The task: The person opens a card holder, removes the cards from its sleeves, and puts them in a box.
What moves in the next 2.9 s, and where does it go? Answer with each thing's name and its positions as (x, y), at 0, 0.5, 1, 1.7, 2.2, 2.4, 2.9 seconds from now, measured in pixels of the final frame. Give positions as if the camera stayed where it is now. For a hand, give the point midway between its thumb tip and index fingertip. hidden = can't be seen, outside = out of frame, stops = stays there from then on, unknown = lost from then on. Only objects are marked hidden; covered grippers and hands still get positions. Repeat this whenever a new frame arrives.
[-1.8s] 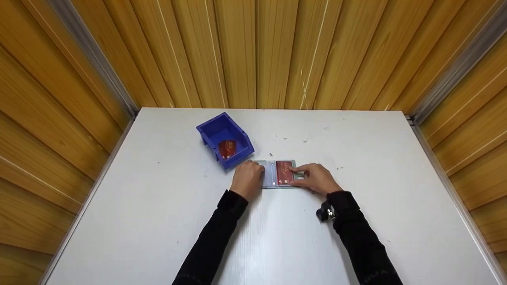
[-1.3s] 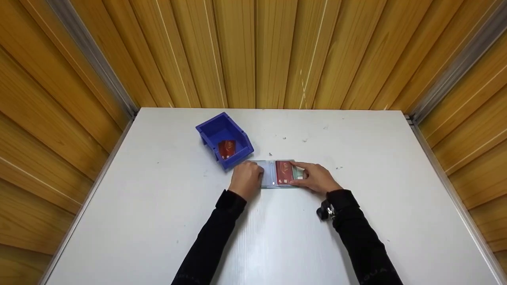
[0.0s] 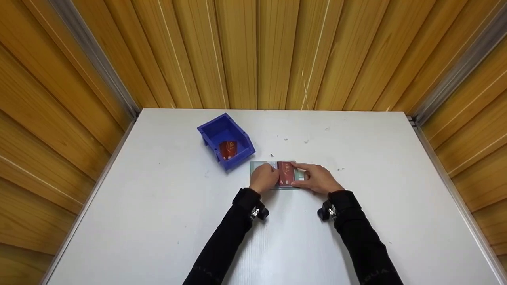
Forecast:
red VIP card: (286, 173) (286, 173) (286, 173) (274, 171) (268, 160) (262, 150) (239, 135)
left hand: (280, 177) (284, 176) (281, 177) (270, 172) (264, 162) (258, 152) (234, 137)

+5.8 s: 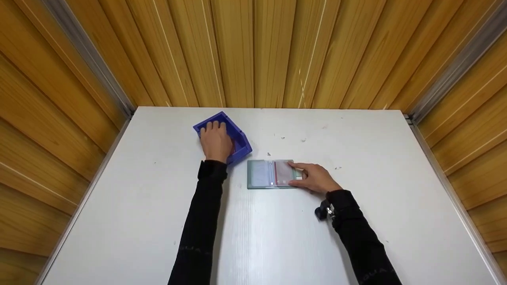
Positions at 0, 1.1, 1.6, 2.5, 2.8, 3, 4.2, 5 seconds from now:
left hand: (230, 131) (269, 177) (268, 165) (267, 176) (262, 175) (265, 175) (276, 172) (280, 166)

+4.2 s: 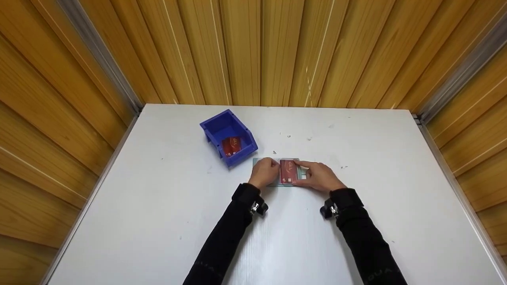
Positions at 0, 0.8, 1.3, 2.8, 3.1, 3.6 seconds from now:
red VIP card: (288, 172) (289, 171) (289, 172) (274, 171) (271, 165) (250, 138)
left hand: (282, 170) (286, 165) (284, 168) (271, 169) (268, 163) (246, 138)

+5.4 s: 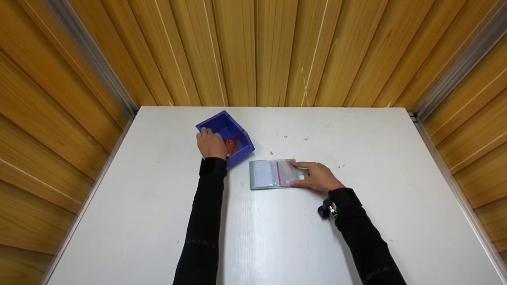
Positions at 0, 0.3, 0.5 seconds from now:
left hand: (222, 143) (222, 139) (232, 132)

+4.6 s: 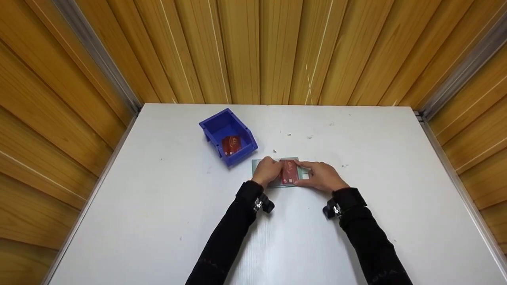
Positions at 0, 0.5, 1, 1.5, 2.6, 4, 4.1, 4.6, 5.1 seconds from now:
red VIP card: (289, 172) (289, 172) (289, 172) (288, 172) (271, 163) (233, 143) stops
left hand: (284, 171) (284, 177) (284, 176) (286, 174) (268, 162) (224, 139) (224, 140) (227, 134) (234, 131)

